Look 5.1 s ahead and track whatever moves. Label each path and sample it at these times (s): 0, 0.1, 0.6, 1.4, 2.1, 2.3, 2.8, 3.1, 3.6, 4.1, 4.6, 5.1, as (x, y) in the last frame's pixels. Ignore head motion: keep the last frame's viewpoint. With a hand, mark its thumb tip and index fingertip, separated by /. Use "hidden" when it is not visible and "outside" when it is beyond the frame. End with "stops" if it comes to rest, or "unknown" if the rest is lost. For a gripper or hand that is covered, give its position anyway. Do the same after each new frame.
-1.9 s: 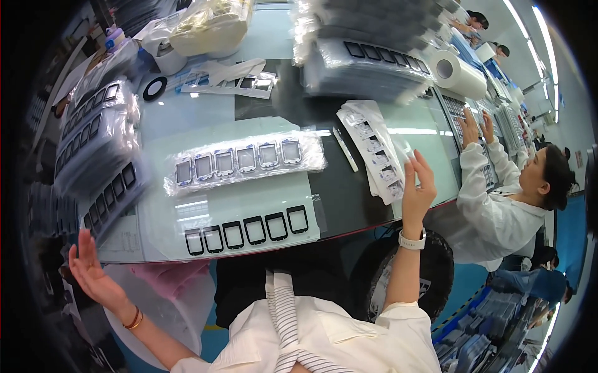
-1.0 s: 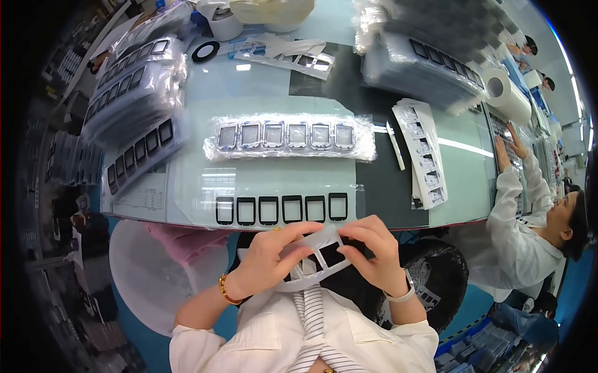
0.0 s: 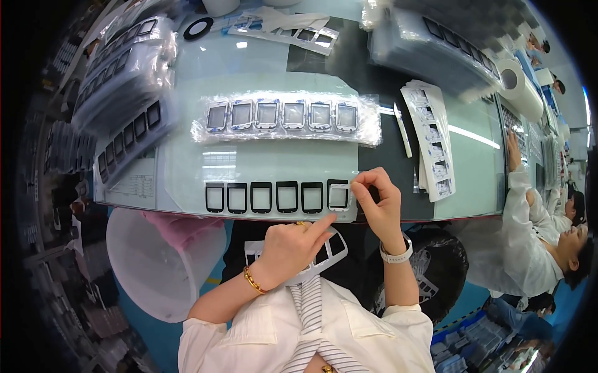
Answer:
white backing strip with window cutouts: (301, 256) (301, 257) (299, 256) (304, 253) (297, 252) (296, 252) (293, 252) (293, 252) (308, 262) (299, 265) (288, 260) (295, 263)
white adhesive frame: hidden hidden hidden hidden hidden hidden hidden hidden hidden hidden (300, 249) (320, 199)
left hand: (326, 236)/(335, 215) (326, 235)/(334, 215) (325, 236)/(333, 215) (335, 234)/(345, 212) (320, 229)/(330, 210) (320, 229)/(329, 210) (319, 230)/(329, 210) (319, 232)/(329, 212) (316, 256)/(321, 232) (304, 244)/(300, 243) (297, 236)/(287, 238) (302, 237)/(297, 234)
right hand: (354, 184)/(356, 184) (352, 186)/(355, 184) (351, 186)/(354, 184) (350, 188)/(353, 186) (351, 186)/(354, 183) (350, 184)/(353, 181) (350, 180)/(352, 172) (357, 175)/(358, 163) (334, 236)/(333, 241) (320, 257)/(319, 241) (324, 258)/(318, 253) (341, 196)/(341, 195)

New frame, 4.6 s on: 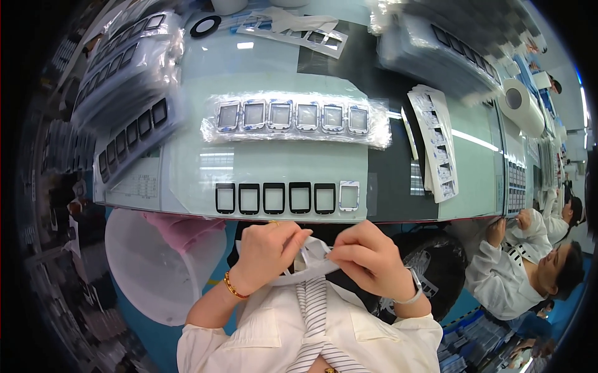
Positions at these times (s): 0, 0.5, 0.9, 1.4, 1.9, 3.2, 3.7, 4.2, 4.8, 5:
white backing strip with window cutouts: (301, 261) (306, 264) (305, 256) (303, 256) (304, 254) (308, 254) (315, 262) (298, 266) (297, 252) (293, 252)
white adhesive frame: (317, 250) (337, 200) (326, 201) stops
left hand: (309, 237)/(298, 239) (313, 238)/(307, 235) (314, 233)/(319, 221) (312, 232)/(318, 219) (317, 230)/(325, 215) (326, 230)/(334, 215) (323, 254)/(326, 226) (299, 244)/(299, 240) (291, 232)/(296, 223) (291, 230)/(297, 219)
right hand: (337, 258)/(333, 253) (354, 197)/(354, 196) (341, 187)/(340, 184) (339, 189)/(339, 185) (340, 189)/(340, 186) (356, 196)/(340, 184) (343, 246)/(338, 238) (320, 250)/(319, 245) (319, 191)/(320, 187) (319, 190)/(320, 187)

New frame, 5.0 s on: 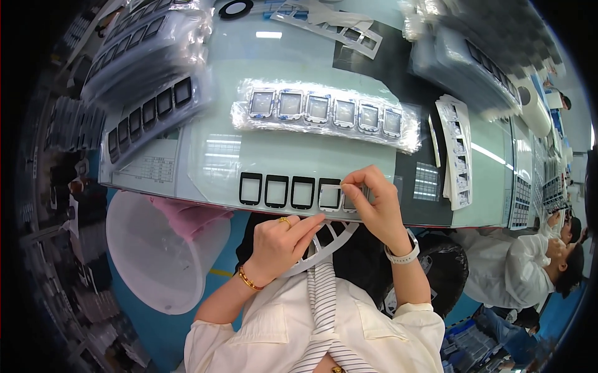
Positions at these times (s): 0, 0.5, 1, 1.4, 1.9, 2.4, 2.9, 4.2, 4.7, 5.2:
white backing strip with window cutouts: (314, 249) (310, 249) (309, 249) (311, 250) (321, 250) (323, 251) (315, 261) (299, 242) stops
left hand: (313, 226)/(322, 215) (311, 226)/(320, 212) (316, 223)/(325, 211) (322, 224)/(333, 213) (324, 225)/(334, 214) (329, 225)/(336, 213) (318, 247)/(315, 217) (291, 223)/(295, 213) (290, 222)/(295, 211) (288, 217)/(295, 207)
right hand: (346, 188)/(347, 185) (345, 187)/(346, 184) (345, 188)/(346, 184) (344, 189)/(346, 185) (346, 182)/(347, 177) (358, 194)/(345, 181) (336, 243)/(327, 229) (323, 184)/(324, 182) stops

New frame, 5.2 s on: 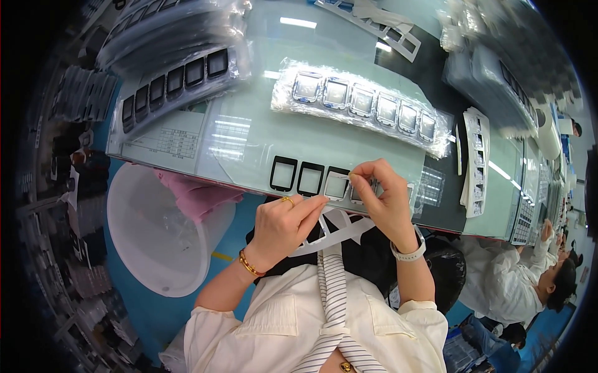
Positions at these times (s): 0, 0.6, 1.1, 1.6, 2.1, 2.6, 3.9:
white backing strip with window cutouts: (326, 233) (325, 232) (325, 232) (327, 243) (320, 244) (311, 241) (296, 223)
white adhesive frame: hidden hidden hidden hidden hidden (325, 236) (313, 181)
left hand: (316, 207)/(324, 198) (317, 206)/(325, 199) (315, 207)/(323, 200) (321, 236)/(324, 214) (308, 225)/(306, 221) (297, 217)/(294, 215) (295, 210)/(301, 196)
right hand: (354, 178)/(356, 176) (355, 174)/(357, 169) (362, 165)/(363, 156) (351, 231)/(346, 225) (331, 228)/(328, 215) (333, 226)/(332, 223) (329, 170)/(332, 167)

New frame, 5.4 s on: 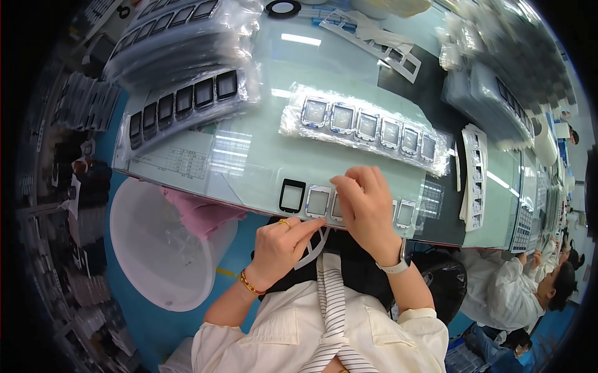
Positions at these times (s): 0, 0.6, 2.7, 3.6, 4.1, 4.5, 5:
white backing strip with window cutouts: (312, 246) (307, 264) (295, 253) (301, 249) (300, 249) (309, 240) (435, 276)
left hand: (312, 228)/(320, 220) (316, 244)/(308, 211) (292, 228)/(291, 219) (295, 227)/(298, 214) (295, 226)/(301, 214) (296, 231)/(301, 223) (173, 206)/(170, 197)
right hand: (343, 193)/(335, 181) (327, 248)/(317, 229) (311, 184)/(315, 180) (311, 186)/(314, 181) (311, 183)/(314, 179) (322, 180)/(320, 158) (415, 265)/(420, 256)

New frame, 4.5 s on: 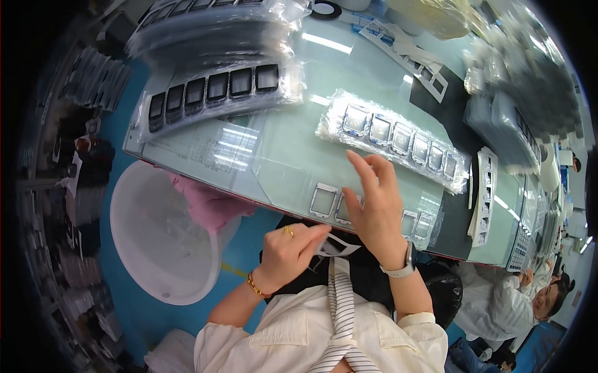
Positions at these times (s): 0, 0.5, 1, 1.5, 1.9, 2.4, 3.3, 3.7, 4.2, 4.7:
white backing strip with window cutouts: (334, 246) (442, 287) hidden hidden hidden hidden hidden hidden hidden hidden
clear plastic film: hidden hidden (188, 167) (327, 226) (364, 250) (369, 214) (382, 215) (370, 214) (359, 211) (359, 211)
left hand: (320, 236)/(328, 230) (192, 201)/(189, 191) (162, 162)/(165, 158) (334, 244)/(330, 247) (356, 251)/(350, 253) (292, 183)/(294, 182) (276, 192)/(273, 196) (273, 196)/(291, 183) (334, 209)/(346, 178) (300, 211)/(287, 158)
right hand: (352, 188)/(354, 167) (425, 276)/(430, 267) (456, 283)/(460, 277) (442, 238)/(452, 242) (406, 242)/(406, 234) (460, 235)/(463, 235) (481, 232)/(482, 228) (443, 232)/(438, 225) (359, 229)/(380, 192) (415, 223)/(425, 225)

